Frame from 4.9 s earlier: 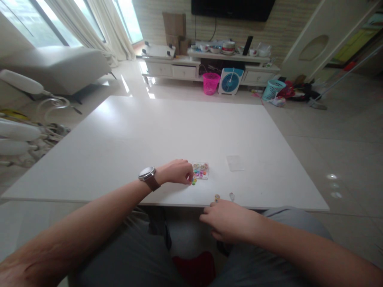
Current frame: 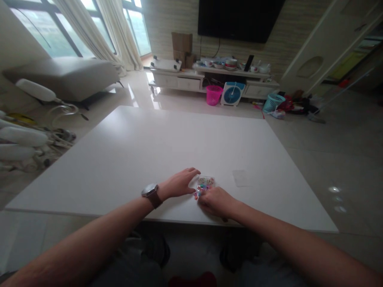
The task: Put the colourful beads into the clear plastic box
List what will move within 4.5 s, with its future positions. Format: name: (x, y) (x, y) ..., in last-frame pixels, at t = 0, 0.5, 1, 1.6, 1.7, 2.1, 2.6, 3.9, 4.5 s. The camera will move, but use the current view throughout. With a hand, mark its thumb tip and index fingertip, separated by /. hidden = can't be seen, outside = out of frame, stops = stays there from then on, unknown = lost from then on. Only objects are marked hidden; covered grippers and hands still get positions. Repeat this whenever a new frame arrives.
left hand: (195, 190)/(202, 176) (198, 193)/(205, 182) (196, 195)/(203, 183) (194, 195)/(196, 195) (192, 196)/(195, 197) (191, 198)/(195, 199) (193, 198)/(196, 200) (202, 193)/(202, 194) (201, 193)/(201, 192)
right hand: (204, 202)/(204, 204) (211, 203)/(210, 204) (218, 190)/(218, 193) (214, 190)/(212, 192) (214, 190)/(212, 192) (216, 190)/(213, 192) (216, 193)/(213, 195) (219, 201)/(206, 195) (218, 202)/(207, 197)

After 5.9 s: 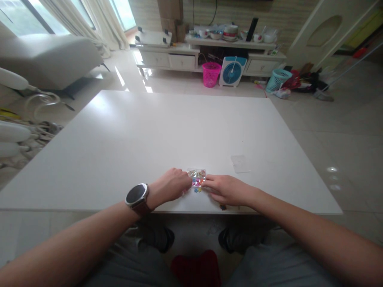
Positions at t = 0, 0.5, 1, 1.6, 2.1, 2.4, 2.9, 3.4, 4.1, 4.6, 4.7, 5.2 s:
left hand: (183, 187)/(185, 190) (191, 187)/(191, 189) (199, 184)/(200, 184) (190, 187)/(198, 178) (192, 188)/(198, 177) (192, 188)/(199, 178) (197, 189)/(199, 180) (196, 189)/(200, 179) (190, 190)/(200, 177) (193, 188)/(200, 176) stops
right hand: (212, 195)/(201, 191) (213, 196)/(199, 191) (213, 196)/(200, 191) (212, 200)/(208, 201) (212, 198)/(212, 201) (211, 198)/(213, 202) (205, 185)/(207, 188) (206, 202)/(203, 199) (214, 195)/(214, 197) (223, 191)/(220, 193) (221, 189)/(220, 192) (222, 184)/(223, 188)

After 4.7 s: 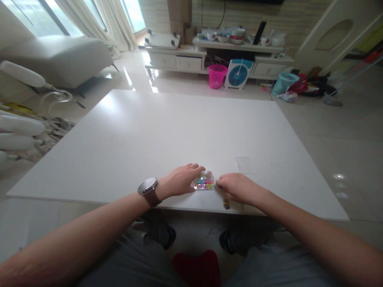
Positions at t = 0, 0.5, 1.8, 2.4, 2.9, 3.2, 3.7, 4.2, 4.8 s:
clear plastic lid: (245, 165) (245, 165) (245, 165) (245, 165) (242, 163) (241, 164) (222, 180) (218, 182) (209, 177)
left hand: (198, 187)/(205, 175) (197, 188)/(205, 176) (198, 189)/(207, 178) (198, 189)/(207, 178) (198, 188)/(207, 176) (198, 185)/(206, 173) (209, 184)/(223, 164) (208, 187)/(218, 169) (204, 187)/(205, 172)
right hand: (225, 189)/(223, 191) (226, 183)/(227, 187) (218, 186)/(216, 188) (217, 189)/(213, 191) (244, 169)/(237, 157) (245, 173)/(235, 160) (230, 189)/(217, 164) (225, 190)/(213, 165) (212, 187)/(208, 169)

